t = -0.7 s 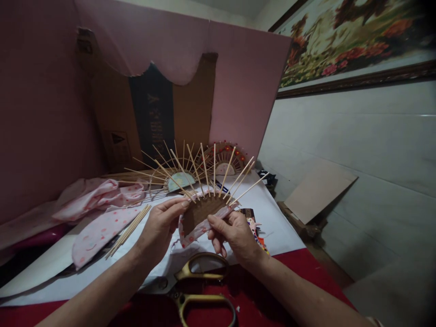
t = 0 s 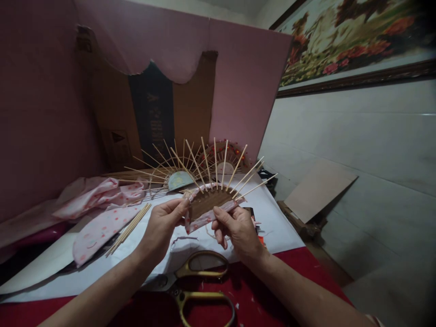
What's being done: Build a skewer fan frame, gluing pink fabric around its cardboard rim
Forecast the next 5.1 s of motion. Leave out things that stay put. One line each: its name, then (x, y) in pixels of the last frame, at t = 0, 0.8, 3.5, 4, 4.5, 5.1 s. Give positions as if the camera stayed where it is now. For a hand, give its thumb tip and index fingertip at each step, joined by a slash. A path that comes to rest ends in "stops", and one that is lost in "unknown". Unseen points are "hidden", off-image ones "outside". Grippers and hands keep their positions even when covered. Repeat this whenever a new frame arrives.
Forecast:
cardboard fan frame with skewers and pink fabric rim: (210, 205) (211, 203) (196, 197) (196, 203) stops
floral patterned glue gun: (257, 232) (257, 232) (225, 199) stops
left hand: (192, 201)/(193, 216) (194, 201)/(193, 218) (201, 207)/(201, 217) (204, 211)/(203, 224) stops
right hand: (215, 207)/(214, 226) (218, 205)/(215, 222) (217, 213)/(214, 226) (217, 213)/(218, 233) stops

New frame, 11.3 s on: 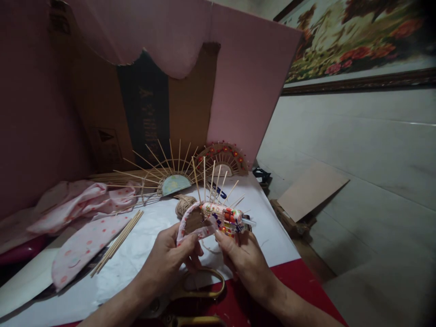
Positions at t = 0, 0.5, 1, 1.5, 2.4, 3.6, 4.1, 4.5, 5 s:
right hand: (217, 232)/(210, 246) (222, 226)/(223, 252) (219, 228)/(224, 255) (217, 229)/(219, 250) (217, 229)/(215, 248) (216, 231)/(214, 252) (217, 229)/(214, 245) (217, 230)/(214, 246) (213, 235)/(215, 261)

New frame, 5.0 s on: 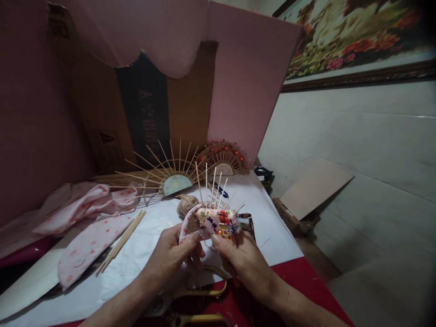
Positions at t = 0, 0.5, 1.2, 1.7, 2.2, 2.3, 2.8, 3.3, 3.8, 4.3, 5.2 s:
cardboard fan frame with skewers and pink fabric rim: (196, 223) (198, 218) (183, 202) (199, 207) (225, 204) (227, 206) (229, 211) (229, 220) (227, 225) (234, 220) (225, 229)
floral patterned glue gun: (219, 222) (232, 210) (246, 241) (244, 248) (241, 258) stops
bamboo skewer: hidden hidden hidden hidden hidden hidden (142, 222) (143, 198) (190, 223) (196, 223) (183, 223)
left hand: (206, 232)/(203, 248) (199, 229)/(201, 241) (184, 213)/(185, 219) (194, 222)/(197, 231) (164, 213)/(161, 214) (148, 207)/(148, 203) (146, 222)/(145, 213) (144, 215)/(145, 213) (177, 222)/(185, 222) (183, 227)/(193, 222) (191, 222)/(185, 219)
right hand: (214, 234)/(216, 260) (223, 222)/(220, 240) (261, 259)/(254, 247) (212, 224)/(207, 222) (230, 210)/(233, 218) (232, 211)/(234, 219) (236, 220)/(240, 232) (234, 217)/(235, 227) (235, 213)/(230, 214) (232, 219)/(230, 209) (225, 229)/(222, 217)

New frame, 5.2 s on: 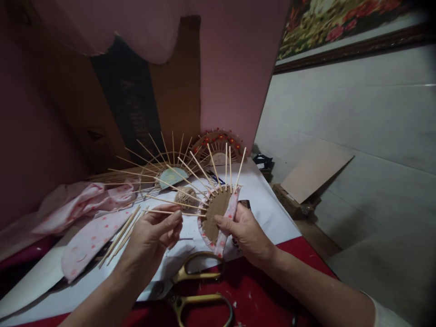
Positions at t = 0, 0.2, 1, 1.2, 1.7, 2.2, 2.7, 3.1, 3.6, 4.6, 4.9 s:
left hand: (183, 212)/(178, 209) (189, 213)/(184, 215) (188, 214)/(185, 215) (189, 212)/(187, 215) (188, 213)/(186, 214) (187, 213)/(185, 215) (187, 213)/(185, 215) (187, 213)/(185, 216) stops

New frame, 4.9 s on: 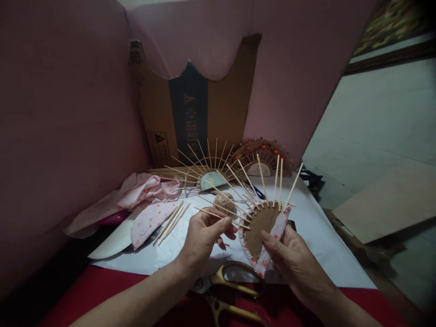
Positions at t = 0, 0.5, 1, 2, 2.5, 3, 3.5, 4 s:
cardboard fan frame with skewers and pink fabric rim: (262, 232) (262, 229) (264, 228) (278, 220) (276, 216) stops
bamboo skewer: (221, 218) (220, 216) (221, 214) (242, 202) (239, 195) (241, 196) (243, 192) (241, 190)
bamboo skewer: hidden hidden hidden hidden (186, 206) (187, 190) (210, 208) (224, 212)
left hand: (232, 216)/(228, 219) (234, 216)/(230, 220) (234, 216)/(231, 220) (186, 201)/(189, 201) (182, 207)/(181, 211) (188, 204)/(184, 208) (220, 210)/(213, 213) (237, 216)/(232, 224)
right hand: (263, 227)/(256, 214) (264, 227)/(259, 215) (266, 228)/(261, 213) (276, 218)/(274, 204) (279, 217)/(276, 207) (278, 217)/(277, 204) (280, 218)/(277, 203) (274, 218)/(272, 206)

